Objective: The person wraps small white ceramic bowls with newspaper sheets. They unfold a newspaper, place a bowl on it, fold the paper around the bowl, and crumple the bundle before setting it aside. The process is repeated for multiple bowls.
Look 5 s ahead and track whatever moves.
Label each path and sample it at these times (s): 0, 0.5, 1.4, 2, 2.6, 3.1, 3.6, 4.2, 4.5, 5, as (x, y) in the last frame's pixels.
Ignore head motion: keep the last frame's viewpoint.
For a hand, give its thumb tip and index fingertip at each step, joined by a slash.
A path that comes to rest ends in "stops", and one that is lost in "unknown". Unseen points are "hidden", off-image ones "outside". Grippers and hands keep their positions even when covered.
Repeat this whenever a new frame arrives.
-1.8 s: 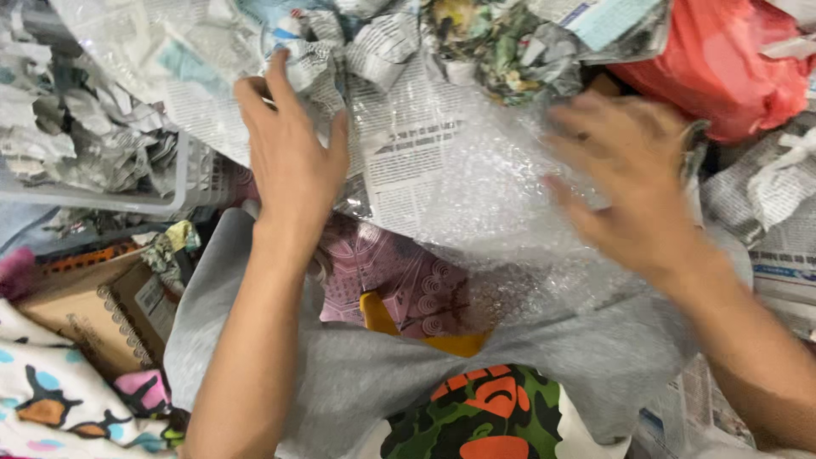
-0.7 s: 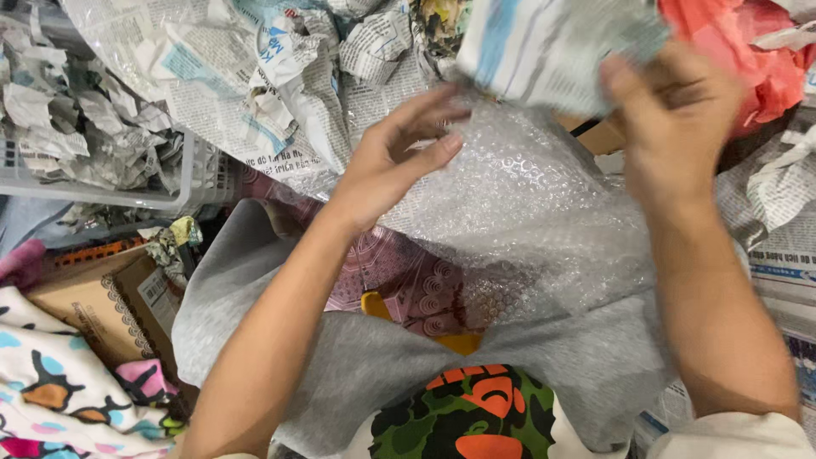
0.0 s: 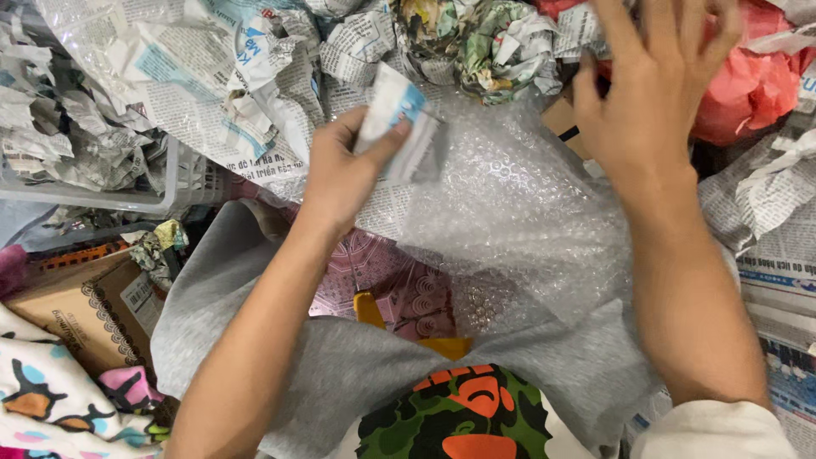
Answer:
folded newspaper piece with a light blue stripe: (402, 124) (378, 126) (351, 114) stops
newspaper sheet with a large blue headline: (581, 32) (579, 58) (480, 185) (441, 144) (445, 170) (437, 157) (425, 168) (426, 137) (449, 152) (438, 146)
left hand: (403, 130)/(404, 124) (369, 173)/(377, 163) (443, 172)/(463, 133) (422, 137)/(424, 133) (416, 142)/(435, 130) (424, 167)/(420, 89) (383, 147)/(387, 129) (388, 136)/(385, 124) (411, 146)/(367, 122) (419, 175)/(420, 161)
right hand: (606, 78)/(608, 14) (620, 90)/(605, 51) (491, 165)/(488, 144) (501, 141)/(472, 133) (469, 172)/(462, 161) (484, 154)/(477, 148) (485, 144)/(474, 121) (466, 169)/(459, 139) (468, 173)/(466, 143) (475, 160)/(469, 151)

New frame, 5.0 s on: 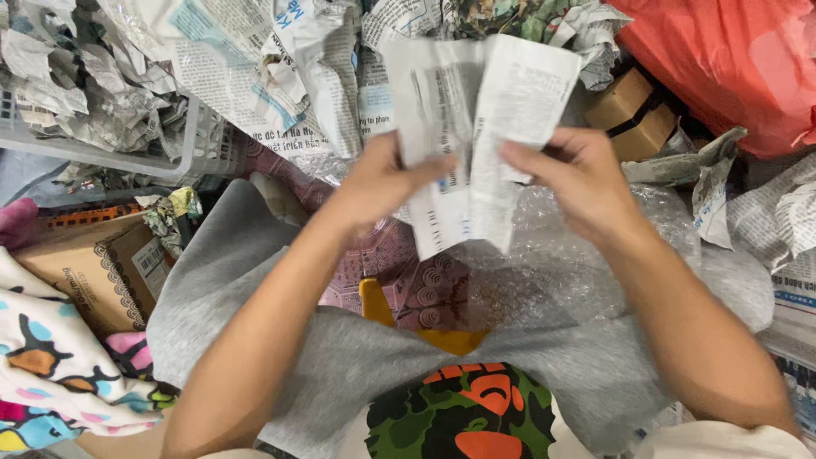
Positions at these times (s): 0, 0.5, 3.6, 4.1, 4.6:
small white ceramic bowl: hidden hidden hidden (469, 152) (451, 163)
newspaper sheet with a large blue headline: (472, 140) (468, 160) (450, 160) stops
left hand: (447, 168)/(446, 154) (382, 160)/(335, 104) (444, 212)/(465, 156) (405, 247)/(420, 176) (329, 186)/(300, 93)
right hand: (506, 158)/(501, 147) (537, 188)/(552, 190) unknown

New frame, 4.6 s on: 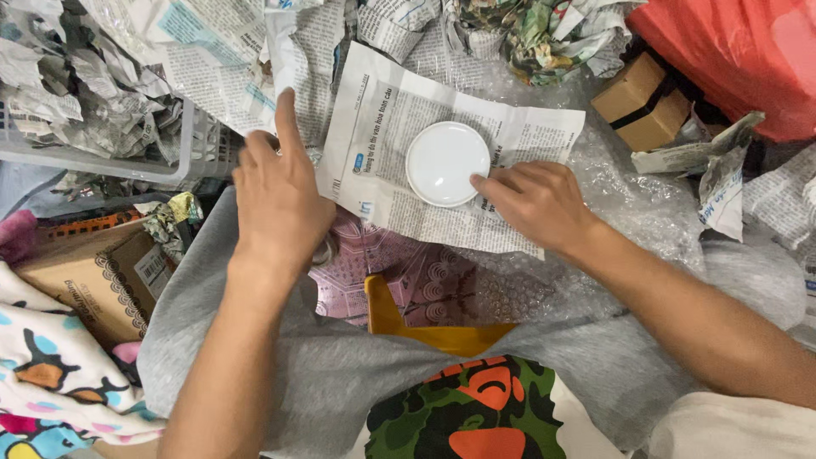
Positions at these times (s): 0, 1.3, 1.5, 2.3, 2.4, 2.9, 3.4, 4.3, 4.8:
newspaper sheet with a large blue headline: (446, 159) (466, 173) (449, 173) (439, 185) (437, 190) (436, 188) (449, 182) (452, 191) (454, 171)
torn newspaper scrap with red letters: (714, 162) (714, 162) (714, 162) (714, 162) (714, 162) (714, 162) (714, 162) (714, 162) (677, 162)
left hand: (323, 194)/(288, 102) (431, 162)/(402, 88) (421, 166)/(434, 135) (434, 165)/(448, 113) (438, 159)/(451, 121) (451, 160)/(431, 116) (459, 150)/(450, 136) (457, 140)/(474, 148) (462, 157)/(438, 120)
right hand: (490, 186)/(479, 177) (511, 136)/(505, 127) (482, 149)/(474, 134) (465, 274)/(454, 186) (477, 266)/(452, 187) (473, 239)/(449, 190) (483, 201)/(494, 178) (447, 224)/(473, 206) (619, 217)/(690, 151)

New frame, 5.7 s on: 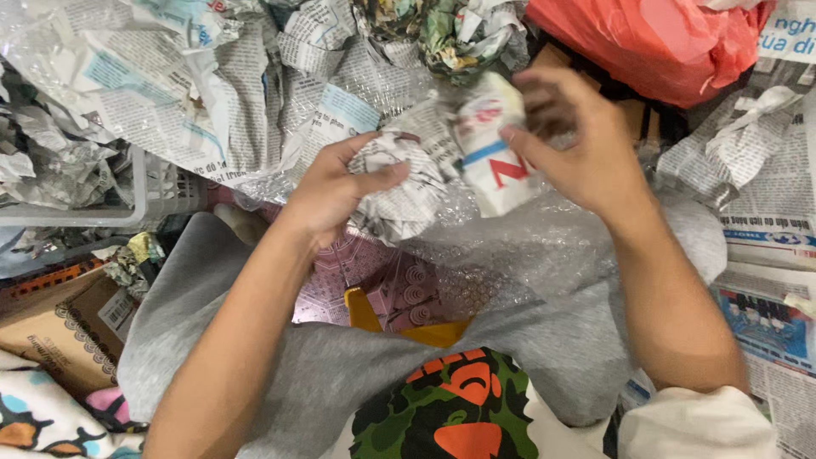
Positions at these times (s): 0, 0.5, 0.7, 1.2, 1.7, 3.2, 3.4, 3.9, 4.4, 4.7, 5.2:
newspaper sheet with a large blue headline: (396, 186) (311, 122) (326, 126) (385, 172) (380, 210) (289, 196) (267, 157) (388, 161) (400, 170) (386, 153) hidden
torn newspaper scrap with red letters: (495, 143) (421, 117) (421, 117) hidden hidden hidden hidden hidden hidden hidden hidden
wrinkled newspaper sheet with blue labels: (752, 131) (598, 109) (544, 100) (420, 82) (437, 132) (390, 161) (387, 170) (380, 171) (390, 170) (384, 165) (382, 158)
left hand: (407, 173)/(402, 140) (310, 112)/(294, 74) (324, 107)/(309, 72) (393, 163)/(400, 119) (395, 208)/(412, 176) (294, 182)/(277, 145) (279, 143)/(269, 113) (389, 149)/(375, 125) (401, 163)/(387, 135) (393, 163)/(388, 125) (387, 172)/(381, 139)
right hand: (518, 130)/(528, 82) (749, 39)/(777, 15) (760, 37)/(784, 14) (506, 121)/(509, 101) (464, 166)/(432, 147) (426, 200)/(413, 175) (420, 206)/(409, 184) (432, 195)/(432, 178) (436, 189)/(416, 201) (445, 166)/(409, 170) (418, 199)/(406, 155)

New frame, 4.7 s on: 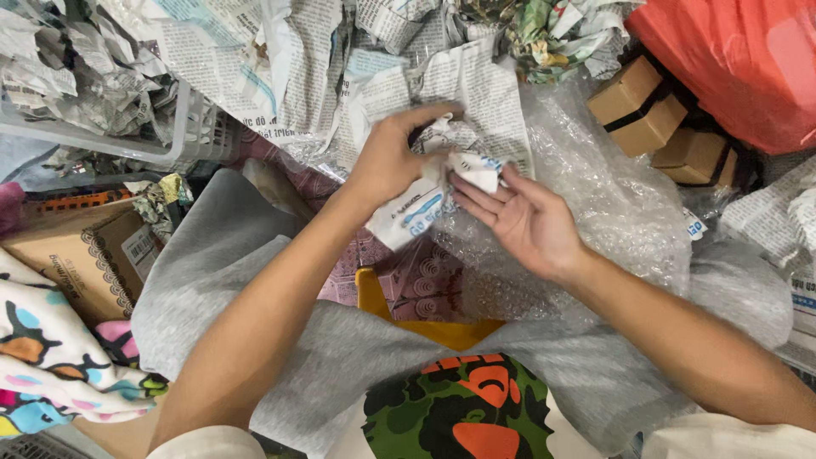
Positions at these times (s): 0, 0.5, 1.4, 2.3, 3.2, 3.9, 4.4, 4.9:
wrinkled newspaper sheet with blue labels: (444, 153) (443, 145) (488, 160) (509, 124) (482, 187) (444, 155) (442, 150) (452, 149)
left hand: (453, 152)/(455, 111) (444, 160)/(441, 124) (441, 152)/(439, 123) (459, 142)/(469, 105) (502, 229)/(484, 152) (393, 62)/(410, 92) (383, 81)/(405, 144) (399, 65)/(410, 124)
right hand: (509, 165)/(466, 162) (473, 194)/(467, 146) (513, 155)/(508, 132) (513, 138)/(540, 105) (509, 164)/(484, 148) (446, 192)/(455, 147) (452, 189)/(458, 151) (464, 186)/(469, 136)

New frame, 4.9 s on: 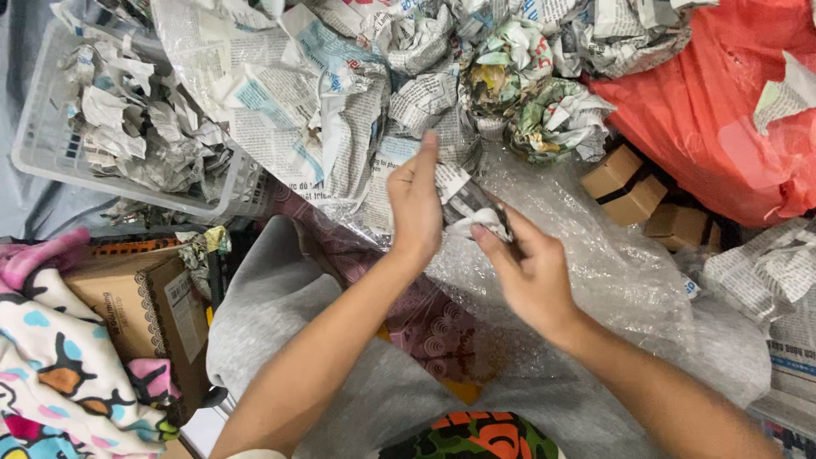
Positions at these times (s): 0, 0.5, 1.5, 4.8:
left hand: (428, 141)/(434, 185) (428, 158)/(452, 180) (452, 191)/(475, 157) (397, 107)/(389, 79)
right hand: (478, 237)/(482, 197) (475, 248)/(475, 208) (475, 249)/(460, 231) (432, 29)/(456, 11)

